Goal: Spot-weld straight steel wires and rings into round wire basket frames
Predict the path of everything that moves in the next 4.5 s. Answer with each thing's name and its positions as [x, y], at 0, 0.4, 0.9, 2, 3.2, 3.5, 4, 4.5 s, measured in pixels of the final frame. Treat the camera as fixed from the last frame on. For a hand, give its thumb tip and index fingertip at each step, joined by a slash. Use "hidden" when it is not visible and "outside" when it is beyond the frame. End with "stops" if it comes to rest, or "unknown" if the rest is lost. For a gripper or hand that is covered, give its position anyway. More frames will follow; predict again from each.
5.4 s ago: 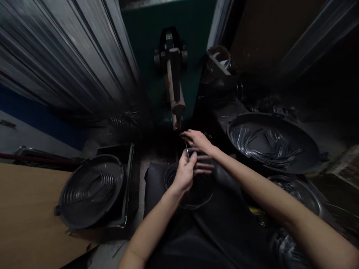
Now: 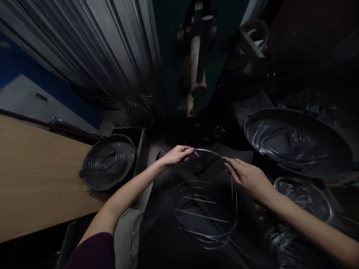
round wire basket frame with loop handle: [205, 203] [203, 194] [201, 193] [196, 169] [195, 169] [195, 168] [198, 164] [190, 150]
left hand: [194, 147]/[196, 153] [185, 149]/[192, 144] [189, 149]/[195, 145] [185, 118]/[187, 117] [182, 115]/[182, 120] [185, 115]/[184, 119] [161, 164]/[169, 174] [167, 142]/[170, 144]
right hand: [226, 162]/[219, 156] [214, 155]/[211, 152] [215, 156]/[208, 145] [208, 120]/[200, 115] [201, 115]/[203, 121] [209, 119]/[210, 126] [237, 128]/[232, 132] [267, 164]/[261, 159]

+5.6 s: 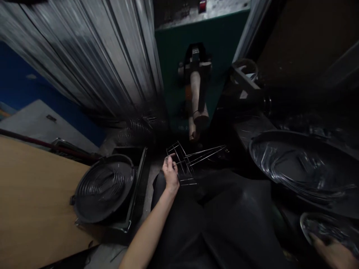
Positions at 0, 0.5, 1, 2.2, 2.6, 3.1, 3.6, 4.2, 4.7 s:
round wire basket frame with loop handle: [186, 160] [185, 159] [183, 157] [184, 152] [184, 151] [182, 151] [181, 155] [189, 173] [191, 178]
left hand: [170, 156]/[174, 155] [169, 152]/[173, 152] [166, 152]/[170, 152] [164, 146]/[170, 148] [164, 144]/[171, 146] [164, 141]/[169, 143] [164, 150]/[170, 152] [163, 166]/[171, 167] [178, 170]/[178, 169]

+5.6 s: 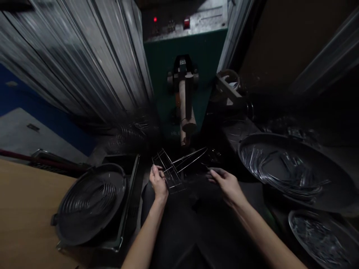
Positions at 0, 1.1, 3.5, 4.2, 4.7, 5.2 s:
round wire basket frame with loop handle: [173, 167] [170, 160] hidden hidden hidden hidden
round wire basket frame with loop handle: hidden hidden hidden [239, 128] [250, 121] [212, 207]
short straight steel wire: [205, 167] [189, 150] hidden hidden hidden hidden
left hand: [154, 165]/[160, 170] [152, 154]/[158, 161] unknown
right hand: [210, 170]/[210, 169] [189, 150]/[192, 150] [216, 193]/[216, 190] [247, 108]/[252, 109] [267, 97]/[264, 101] [206, 212]/[199, 212]

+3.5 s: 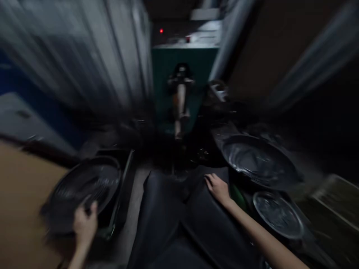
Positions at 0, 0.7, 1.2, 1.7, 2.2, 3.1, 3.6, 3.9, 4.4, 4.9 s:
round wire basket frame with loop handle: hidden [226, 129] [234, 122] [202, 179] [193, 181] [194, 215] [191, 197] [191, 192] [189, 192] [188, 190]
right hand: [205, 177]/[205, 175] [233, 113]/[237, 114] [246, 104]/[244, 107] [198, 183]/[192, 184] [209, 160]/[200, 154] [197, 162]/[188, 157] [196, 145]/[189, 142] [195, 142]/[188, 138] stops

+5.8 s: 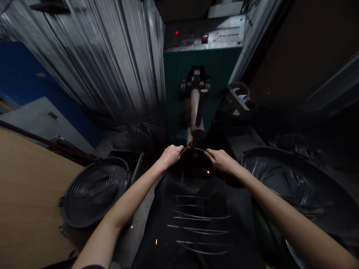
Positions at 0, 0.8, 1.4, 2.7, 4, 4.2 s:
round wire basket frame with loop handle: [197, 209] [197, 201] [187, 185] [177, 162] [177, 161] [175, 159]
left hand: [185, 150]/[183, 153] [158, 200]/[166, 212] [169, 179]/[170, 183] [160, 157]/[164, 160] [158, 150]/[162, 153] [156, 149]/[161, 152]
right hand: [205, 152]/[206, 157] [223, 167]/[223, 173] [291, 224]/[289, 218] [200, 156]/[200, 158] [200, 156]/[202, 158] [204, 160]/[206, 161]

